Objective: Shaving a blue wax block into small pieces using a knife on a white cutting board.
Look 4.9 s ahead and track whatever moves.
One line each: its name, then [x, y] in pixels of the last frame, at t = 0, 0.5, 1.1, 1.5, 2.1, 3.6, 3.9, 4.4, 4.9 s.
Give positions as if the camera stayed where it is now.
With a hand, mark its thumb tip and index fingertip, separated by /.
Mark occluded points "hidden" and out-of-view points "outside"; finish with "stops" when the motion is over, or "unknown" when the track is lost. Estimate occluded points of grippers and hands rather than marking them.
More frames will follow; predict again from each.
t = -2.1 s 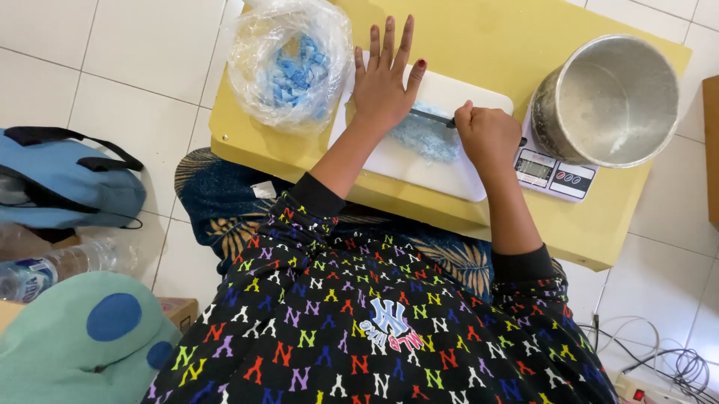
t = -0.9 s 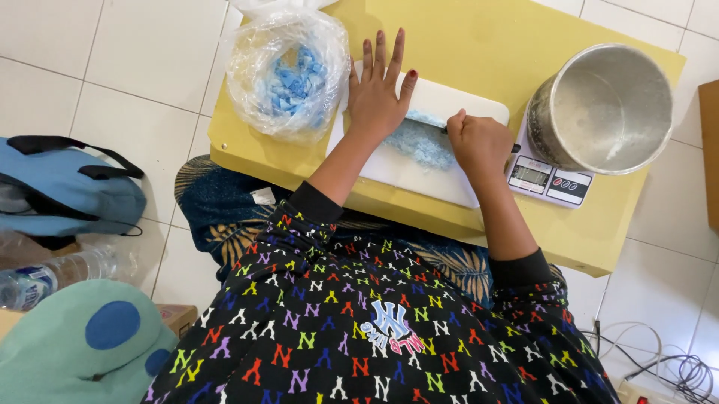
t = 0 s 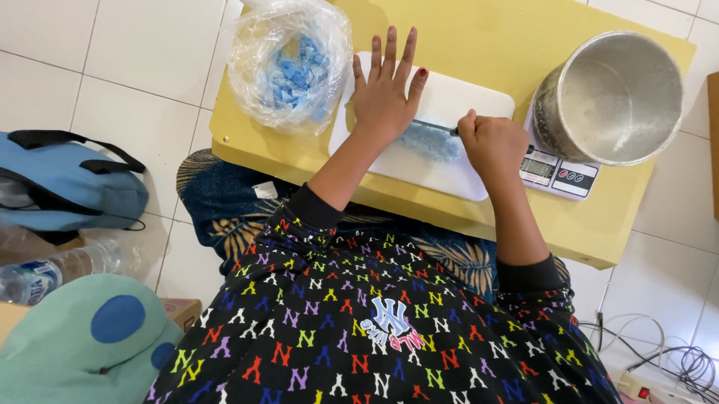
red-handled kitchen knife: [443, 129] [438, 130] [437, 127] [444, 136] [451, 135] [435, 155] [430, 162] [443, 138] [444, 128]
left hand: [426, 72]/[413, 32] [424, 72]/[412, 32] [422, 67]/[407, 28] [432, 80]/[419, 39] [441, 79]/[430, 36] [431, 94]/[424, 45] [423, 106]/[414, 64] [434, 79]/[426, 36] [431, 65]/[421, 23]
right hand: [474, 113]/[482, 148] [467, 116]/[476, 151] [468, 112]/[472, 149] [476, 123]/[482, 158] [485, 123]/[492, 160] [469, 144]/[474, 183] [462, 151]/[464, 186] [477, 126]/[478, 163] [478, 115]/[482, 153]

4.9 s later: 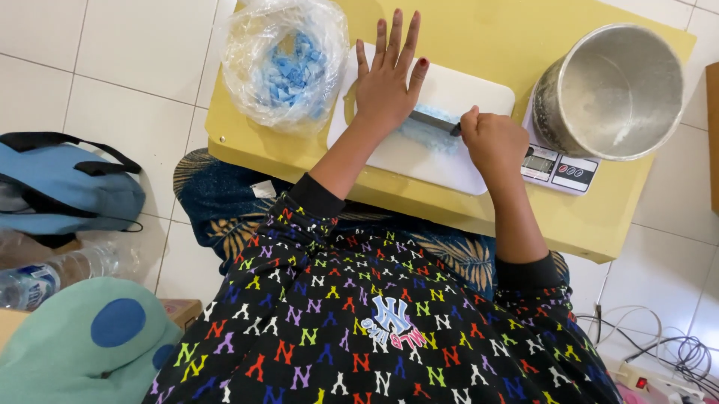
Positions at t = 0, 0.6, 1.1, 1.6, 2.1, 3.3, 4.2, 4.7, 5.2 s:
red-handled kitchen knife: [442, 125] [445, 115] [442, 115] [443, 110] [410, 144] [421, 151] [445, 86] [457, 100] [479, 101]
left hand: [428, 61]/[417, 18] [432, 50]/[421, 7] [429, 48]/[416, 5] [430, 47]/[415, 6] [385, 68]/[393, 7] [378, 83]/[377, 35] [362, 81]/[344, 33] [359, 82]/[336, 35] [358, 81]/[336, 33]
right hand: [476, 111]/[480, 149] [482, 101]/[486, 140] [475, 100]/[479, 139] [476, 97]/[478, 133] [424, 151]/[445, 178] [434, 174]/[424, 198] [478, 107]/[481, 107] [492, 119]/[494, 125] [498, 137]/[505, 135]

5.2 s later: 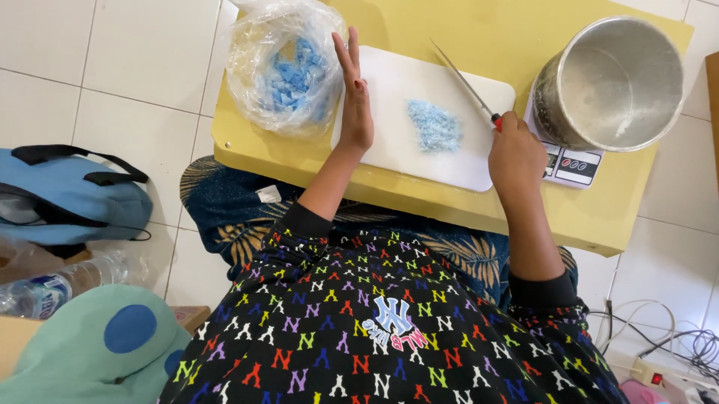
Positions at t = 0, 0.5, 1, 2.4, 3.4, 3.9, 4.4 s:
red-handled kitchen knife: [479, 99] [454, 133] [442, 142] [441, 110] [444, 115] [446, 107] [443, 109]
left hand: [359, 82]/[335, 36] [356, 85]/[334, 37] [353, 87]/[335, 29] [427, 67]/[411, 25] [426, 67]/[411, 27] [424, 54]/[407, 16] [423, 55]/[407, 18]
right hand: [500, 133]/[506, 131] [479, 149]/[488, 160] [477, 132]/[487, 165] [474, 93]/[484, 125] [476, 100]/[484, 131] [479, 91]/[488, 124] [475, 92]/[488, 122]

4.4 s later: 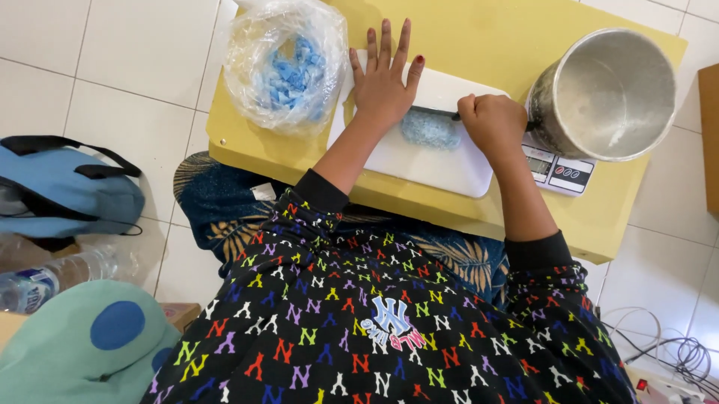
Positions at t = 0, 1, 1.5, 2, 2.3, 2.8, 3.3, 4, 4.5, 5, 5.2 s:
left hand: [422, 59]/[407, 21] [427, 57]/[411, 18] [428, 59]/[412, 20] [426, 57]/[410, 18] [426, 61]/[410, 22] [432, 45]/[417, 3] [431, 44]/[415, 6] [429, 48]/[414, 6] [425, 62]/[408, 22] stops
right hand: [473, 98]/[485, 128] [475, 104]/[484, 135] [477, 105]/[486, 136] [477, 103]/[487, 132] [476, 105]/[483, 137] [483, 94]/[490, 125] [477, 97]/[479, 130] [480, 98]/[487, 130] [476, 107]/[483, 142] [472, 109]/[477, 142] [472, 104]/[482, 136]

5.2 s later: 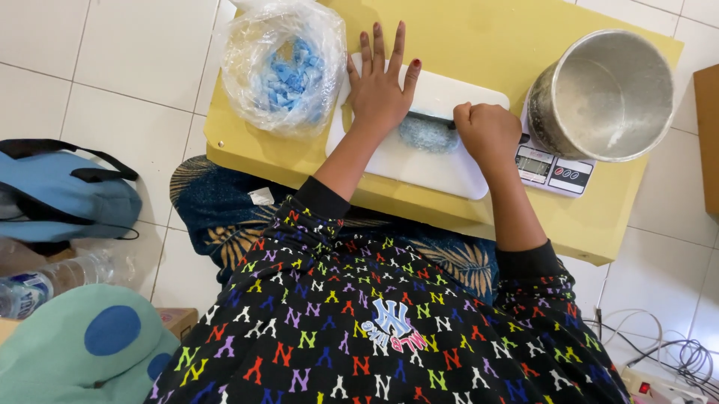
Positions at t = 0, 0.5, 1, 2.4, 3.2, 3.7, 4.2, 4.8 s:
red-handled kitchen knife: [438, 121] [450, 134] [454, 131] [439, 135] [434, 122] [454, 127] [454, 126] [462, 131]
left hand: [419, 62]/[400, 24] [440, 75]/[426, 35] [445, 68]/[433, 25] [424, 77]/[409, 38] [348, 100]/[350, 76] [349, 110]/[339, 86] [340, 109]/[330, 74] [345, 100]/[338, 89]
right hand: [469, 106]/[480, 137] [484, 122]/[488, 155] [490, 119]/[493, 155] [472, 122]/[476, 155] [475, 117]/[478, 151] [485, 135]/[471, 174] [480, 135]/[471, 173] [473, 164]/[477, 179]

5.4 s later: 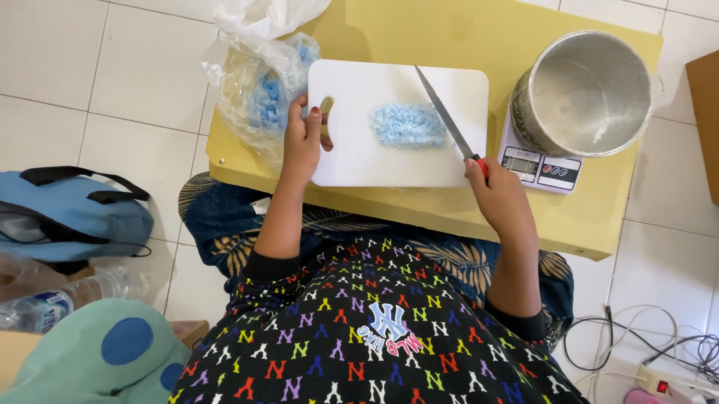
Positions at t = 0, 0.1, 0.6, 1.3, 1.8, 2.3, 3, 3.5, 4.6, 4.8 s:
red-handled kitchen knife: [456, 135] [461, 131] [502, 120] [508, 130] [522, 133] [546, 151] [591, 160] [513, 110] [559, 111] [543, 93]
white cutting board: [398, 125] [400, 124] [411, 110] [487, 74] stops
pile of blue wax shavings: [408, 126] [409, 125] [422, 110] [515, 72] [517, 71] [526, 65] [525, 59] [557, 68] [582, 99] [584, 105]
left hand: [313, 109]/[310, 97] [311, 108]/[310, 96] [308, 92]/[310, 77] [397, 45]/[394, 22] [399, 43]/[396, 18] [400, 37]/[394, 12] [403, 34]/[394, 6] [407, 34]/[396, 2] stops
right hand: [470, 164]/[470, 180] [477, 167]/[470, 177] [509, 175]/[495, 166] [523, 189]/[525, 144] [541, 192]/[542, 150] [565, 206]/[565, 167] [606, 212]/[601, 176] [531, 167]/[527, 119] [568, 166]/[574, 118] [559, 143]/[559, 96]

